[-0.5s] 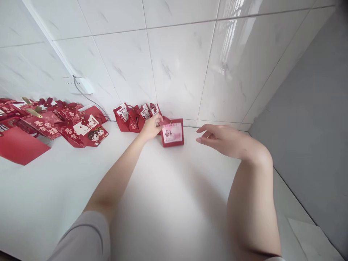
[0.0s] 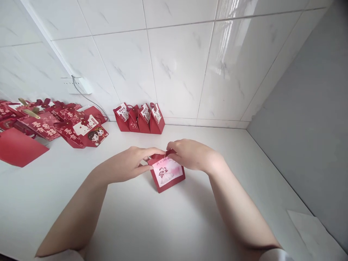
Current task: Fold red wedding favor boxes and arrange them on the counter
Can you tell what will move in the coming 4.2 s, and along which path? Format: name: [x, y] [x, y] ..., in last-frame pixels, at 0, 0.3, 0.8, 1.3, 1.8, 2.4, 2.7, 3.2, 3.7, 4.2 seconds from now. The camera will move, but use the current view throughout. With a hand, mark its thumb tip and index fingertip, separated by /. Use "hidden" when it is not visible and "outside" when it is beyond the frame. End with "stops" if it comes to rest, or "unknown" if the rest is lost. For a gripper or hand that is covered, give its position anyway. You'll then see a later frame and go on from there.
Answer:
red favor box with pink picture card: [168, 173] [166, 161] [171, 162] [170, 163] [168, 161] [167, 161] [166, 160] [159, 161] stops
left hand: [155, 165]/[166, 156] [153, 153]/[157, 148] [165, 150]/[162, 144] [163, 149]/[163, 153] [161, 147]/[162, 151] [162, 148]/[160, 143] [160, 148]/[153, 147] [155, 147]/[151, 148] [153, 146]/[161, 144] [153, 146]/[160, 144]
right hand: [176, 153]/[173, 157] [187, 149]/[180, 154] [185, 148]/[182, 152] [176, 145]/[169, 148] [173, 143]/[168, 147] [169, 145]/[168, 147] [164, 143]/[167, 145] [165, 148]/[162, 148] [162, 146]/[161, 147] [158, 145]/[160, 146]

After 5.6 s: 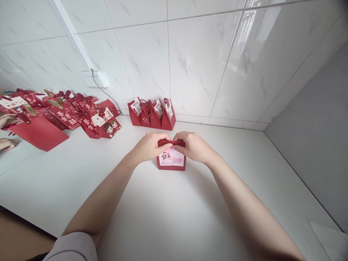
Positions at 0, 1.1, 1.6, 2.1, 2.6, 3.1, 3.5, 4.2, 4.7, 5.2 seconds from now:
red favor box with pink picture card: [172, 157] [181, 148] [184, 149] [184, 146] [177, 137] [182, 139] [182, 137] [180, 135] [180, 135] [181, 139]
left hand: [170, 144]/[171, 147] [181, 157]/[178, 143] [180, 159]/[179, 146] [179, 158]/[177, 145] [169, 142]/[168, 142] [173, 146]/[177, 142] [171, 144]/[176, 141] [168, 140]/[174, 138] [169, 141]/[174, 139] unknown
right hand: [176, 145]/[177, 148] [179, 138]/[171, 135] [193, 132]/[187, 132] [200, 132]/[196, 128] [184, 149]/[184, 147] [189, 146]/[184, 142] [188, 153]/[188, 146] [189, 151]/[187, 148] [190, 147]/[187, 148] [191, 146]/[192, 132]

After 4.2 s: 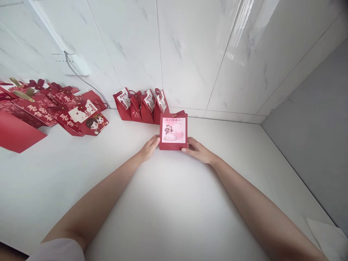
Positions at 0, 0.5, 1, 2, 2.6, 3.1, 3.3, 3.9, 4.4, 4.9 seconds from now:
red favor box with pink picture card: [173, 132] [174, 131] [175, 136] [176, 140] [175, 142] [174, 134] stops
right hand: [183, 149]/[181, 146] [184, 145]/[181, 146] [185, 144]/[187, 128] [183, 147]/[182, 136] [185, 139]/[190, 148] [187, 141]/[188, 143] [185, 146]/[188, 147] [182, 149]/[178, 146] [183, 146]/[178, 143] [183, 146]/[178, 142]

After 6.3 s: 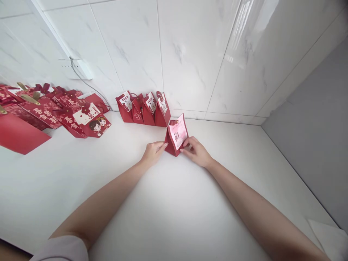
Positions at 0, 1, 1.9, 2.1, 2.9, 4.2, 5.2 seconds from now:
red favor box with pink picture card: [177, 136] [173, 140] [181, 143] [182, 141] [172, 140] [175, 133] [174, 141]
left hand: [166, 144]/[162, 153] [166, 149]/[162, 155] [172, 156]/[169, 160] [169, 150]/[165, 156] [161, 138]/[166, 134] [163, 139]/[165, 143] [170, 146]/[168, 133]
right hand: [182, 150]/[184, 147] [179, 153]/[176, 139] [188, 146]/[185, 145] [194, 140]/[193, 133] [180, 155]/[178, 152] [185, 144]/[183, 146] [184, 148]/[181, 137]

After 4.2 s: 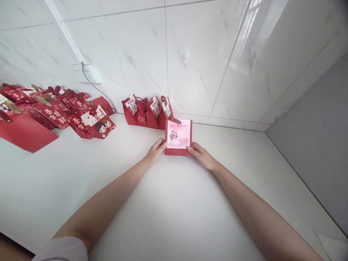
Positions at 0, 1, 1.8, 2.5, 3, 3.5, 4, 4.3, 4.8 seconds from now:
red favor box with pink picture card: [178, 137] [178, 144] [173, 148] [186, 160] [185, 159] [186, 156] [188, 152] [180, 146] [165, 151]
left hand: [166, 142]/[168, 146] [173, 149]/[171, 137] [172, 150]/[170, 143] [181, 171]/[182, 155] [176, 154]/[179, 146] [189, 174]/[175, 137] [171, 148]/[171, 139] [169, 150]/[163, 134] [168, 133]/[162, 133]
right hand: [189, 148]/[186, 150] [188, 152]/[185, 141] [187, 157]/[181, 155] [198, 147]/[194, 148] [205, 158]/[199, 153] [201, 161]/[199, 156] [202, 138]/[207, 126] [186, 162]/[186, 153] [186, 161]/[185, 162]

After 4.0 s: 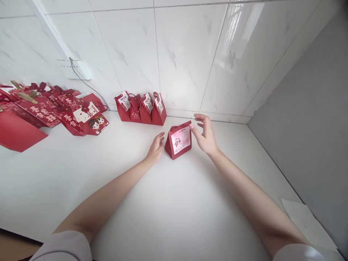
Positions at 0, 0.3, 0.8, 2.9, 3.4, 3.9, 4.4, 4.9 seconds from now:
red favor box with pink picture card: [179, 141] [172, 138] [158, 143] hidden hidden hidden hidden hidden
red favor box with white illustrated card: [159, 110] [159, 110] [159, 110] [159, 110] [159, 110] [159, 110] [158, 108] [166, 133]
left hand: [164, 140]/[163, 132] [162, 141]/[156, 127] [161, 126]/[155, 127] unknown
right hand: [190, 128]/[194, 117] [177, 152]/[177, 144] [178, 151]/[177, 153] [180, 155]/[180, 156] [179, 154]/[179, 156] [179, 152]/[178, 155] [178, 149]/[177, 152] [187, 135]/[190, 127]

